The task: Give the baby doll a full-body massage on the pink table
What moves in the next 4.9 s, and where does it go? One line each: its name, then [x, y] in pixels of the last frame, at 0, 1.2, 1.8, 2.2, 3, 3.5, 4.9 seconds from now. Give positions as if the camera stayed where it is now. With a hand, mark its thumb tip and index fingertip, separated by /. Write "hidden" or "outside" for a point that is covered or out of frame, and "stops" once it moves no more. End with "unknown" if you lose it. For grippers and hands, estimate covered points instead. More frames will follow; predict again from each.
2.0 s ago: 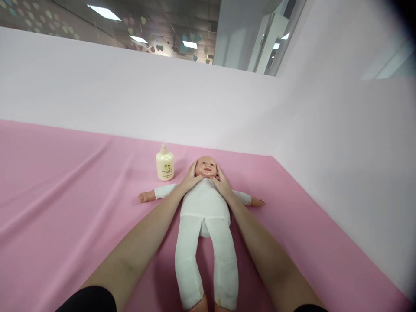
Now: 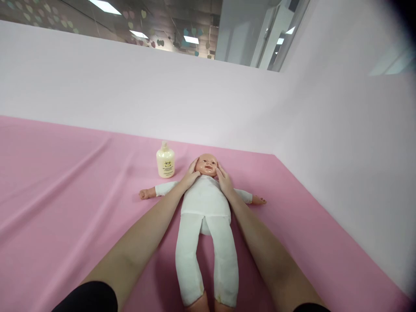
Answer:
left hand: [199, 173]/[198, 157] [197, 174]/[199, 158] [198, 165]/[199, 157] [207, 172]/[198, 157] [199, 174]/[198, 158] [199, 174]/[198, 157] [184, 148]/[189, 150]
right hand: [216, 169]/[217, 162] [216, 176]/[217, 161] [218, 168]/[217, 161] [209, 173]/[218, 162] [213, 177]/[218, 161] unknown

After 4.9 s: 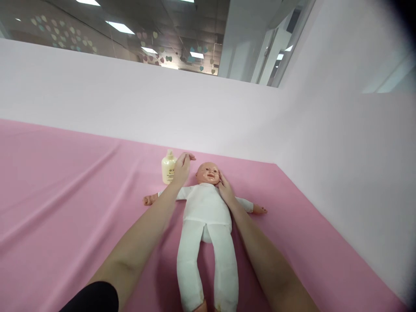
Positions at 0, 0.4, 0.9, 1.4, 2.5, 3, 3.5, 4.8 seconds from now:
baby doll in white outfit: [207, 211] [207, 212] [205, 213] [204, 218] [207, 221] [206, 223] [206, 219] [208, 218]
left hand: [188, 156]/[193, 158] [176, 154]/[180, 152] [232, 205]/[237, 201] [223, 198]/[227, 194] [201, 203]/[206, 191] [213, 233]/[224, 218] [214, 239]/[222, 232] [202, 201]/[207, 194]

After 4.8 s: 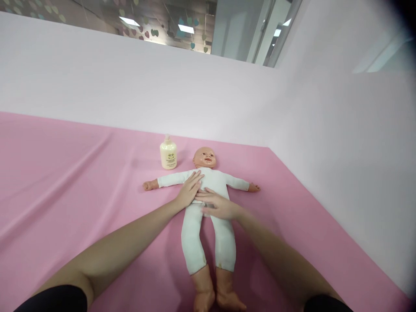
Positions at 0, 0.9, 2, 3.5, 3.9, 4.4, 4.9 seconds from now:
left hand: [201, 182]/[205, 176] [205, 188]/[212, 189] [199, 183]/[200, 172] [180, 177]/[175, 175] [180, 177]/[176, 175] [180, 177]/[175, 175] [202, 186]/[205, 177]
right hand: [199, 208]/[191, 197] [212, 183]/[214, 173] [200, 192]/[203, 178] [227, 179]/[228, 175] [196, 204]/[193, 190] [195, 205]/[191, 194] [219, 182]/[219, 173]

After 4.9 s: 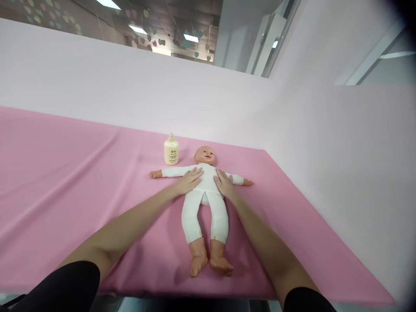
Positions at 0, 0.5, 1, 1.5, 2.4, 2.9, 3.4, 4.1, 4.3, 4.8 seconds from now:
left hand: [200, 178]/[204, 172] [221, 225]/[231, 215] [225, 225]/[231, 225] [195, 175]/[197, 169] [164, 164]/[162, 163] [150, 160]/[148, 158] unknown

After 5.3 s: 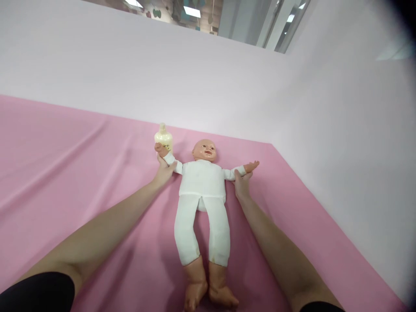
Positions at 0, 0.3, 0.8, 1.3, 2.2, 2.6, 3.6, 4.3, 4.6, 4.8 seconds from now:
left hand: [177, 162]/[164, 148] [182, 169]/[188, 157] [176, 163]/[169, 149] [171, 159]/[163, 150] [162, 156]/[162, 153] [181, 163]/[177, 149] [172, 159]/[165, 151] [185, 168]/[186, 156] [173, 160]/[167, 151] [168, 159]/[165, 152]

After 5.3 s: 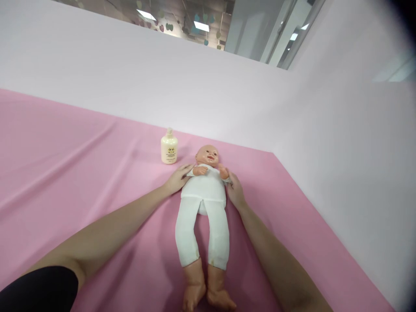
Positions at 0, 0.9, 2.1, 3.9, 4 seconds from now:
left hand: [192, 175]/[196, 164] [172, 161]/[169, 158] [179, 163]/[175, 152] [169, 159]/[169, 155] [170, 159]/[169, 154]
right hand: [229, 181]/[227, 167] [243, 176]/[254, 172] [236, 176]/[249, 165] unknown

